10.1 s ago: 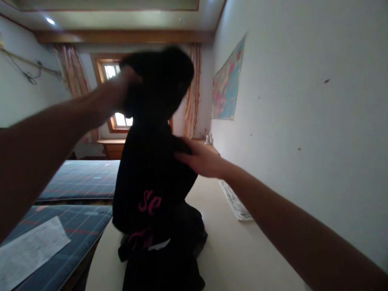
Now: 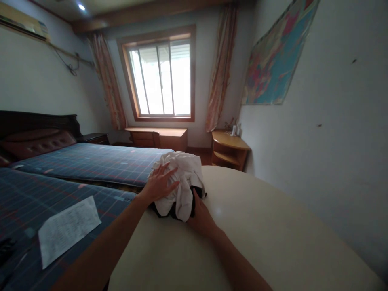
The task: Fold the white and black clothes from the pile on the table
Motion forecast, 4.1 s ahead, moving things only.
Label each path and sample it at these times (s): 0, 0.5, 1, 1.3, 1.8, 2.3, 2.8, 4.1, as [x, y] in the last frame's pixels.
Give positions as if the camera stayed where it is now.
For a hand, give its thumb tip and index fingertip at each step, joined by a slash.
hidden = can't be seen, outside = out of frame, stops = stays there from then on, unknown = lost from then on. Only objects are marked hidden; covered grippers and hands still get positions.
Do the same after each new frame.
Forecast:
black T-shirt with pink lettering: [195, 198] [176, 231] [204, 258] stops
black garment with yellow and white print: [167, 213] [152, 207] [156, 218] stops
white T-shirt: [179, 186] [171, 179] [175, 185] [175, 185] [175, 185] [172, 182] [186, 190] [212, 234]
left hand: [177, 182]/[177, 168] [209, 199]/[209, 184] [235, 239]/[234, 223] [235, 239]/[234, 223] [231, 229]/[232, 215] [195, 195]/[188, 181] [225, 211]/[236, 202] [230, 238]/[228, 242]
right hand: [185, 216]/[194, 189] [225, 230]/[226, 211] [242, 244]/[245, 222] unknown

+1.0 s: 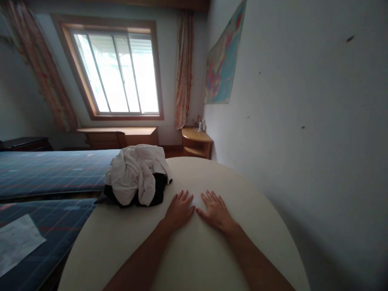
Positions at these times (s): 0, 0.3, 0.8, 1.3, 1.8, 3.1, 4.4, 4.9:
white T-shirt: [138, 175] [138, 175] [138, 175] [135, 173] [147, 175] [175, 210] [185, 239] [183, 222]
left hand: [193, 208]/[193, 197] [193, 208]/[193, 197] [189, 201]/[190, 191] [156, 179]/[149, 168] [179, 184]/[188, 176] [187, 207]/[187, 211] [175, 202]/[177, 191] [177, 203]/[179, 204]

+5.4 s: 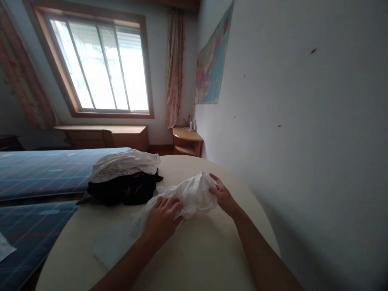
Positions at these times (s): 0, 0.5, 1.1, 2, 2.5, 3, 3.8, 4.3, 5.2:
white T-shirt: [170, 207] [168, 199] [170, 211] [176, 228] [176, 220] [177, 208] [183, 203] [179, 191] [180, 193]
left hand: [182, 216]/[184, 207] [146, 180]/[147, 184] [170, 211]/[172, 199] [152, 202]/[155, 200] [160, 209]/[162, 205] [152, 199]/[158, 199] [162, 209]/[163, 210] [144, 187]/[142, 188] [172, 199]/[174, 200]
right hand: [208, 188]/[208, 175] [211, 180]/[210, 180] [199, 203]/[198, 184] [209, 201]/[209, 194] [203, 201]/[201, 191] [212, 188]/[211, 186] [208, 221]/[204, 211] [223, 179]/[224, 181] [198, 193]/[195, 192]

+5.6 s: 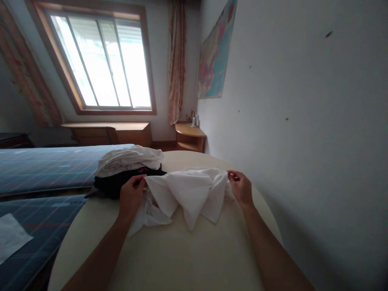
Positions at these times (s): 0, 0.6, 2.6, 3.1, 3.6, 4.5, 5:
white T-shirt: [187, 194] [186, 195] [189, 219] [192, 230] [190, 226] [197, 211] [198, 218]
left hand: [147, 179]/[147, 177] [149, 187]/[143, 182] [124, 228]/[129, 209] [140, 205]/[137, 206] unknown
right hand: [228, 173]/[226, 173] [226, 180]/[228, 171] [247, 209]/[244, 207] [244, 225]/[243, 221] [231, 261]/[224, 245] unknown

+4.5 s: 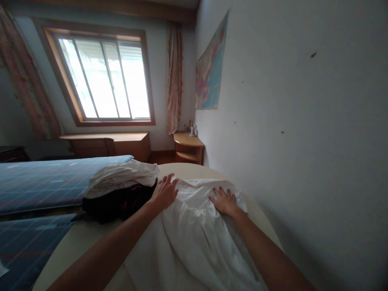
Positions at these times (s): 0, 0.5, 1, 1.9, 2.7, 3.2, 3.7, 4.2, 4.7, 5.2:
white T-shirt: [194, 234] [195, 242] [189, 247] [194, 242] [192, 250] [193, 241] [192, 246] [188, 249] [185, 241] [184, 237]
left hand: [175, 190]/[178, 181] [168, 240]/[167, 238] [148, 227]/[149, 227] [178, 208]/[177, 195] [167, 243]/[165, 234] [175, 209]/[172, 198] [173, 219]/[175, 208] [167, 228]/[170, 221] [188, 224]/[191, 214] [187, 221]/[188, 207]

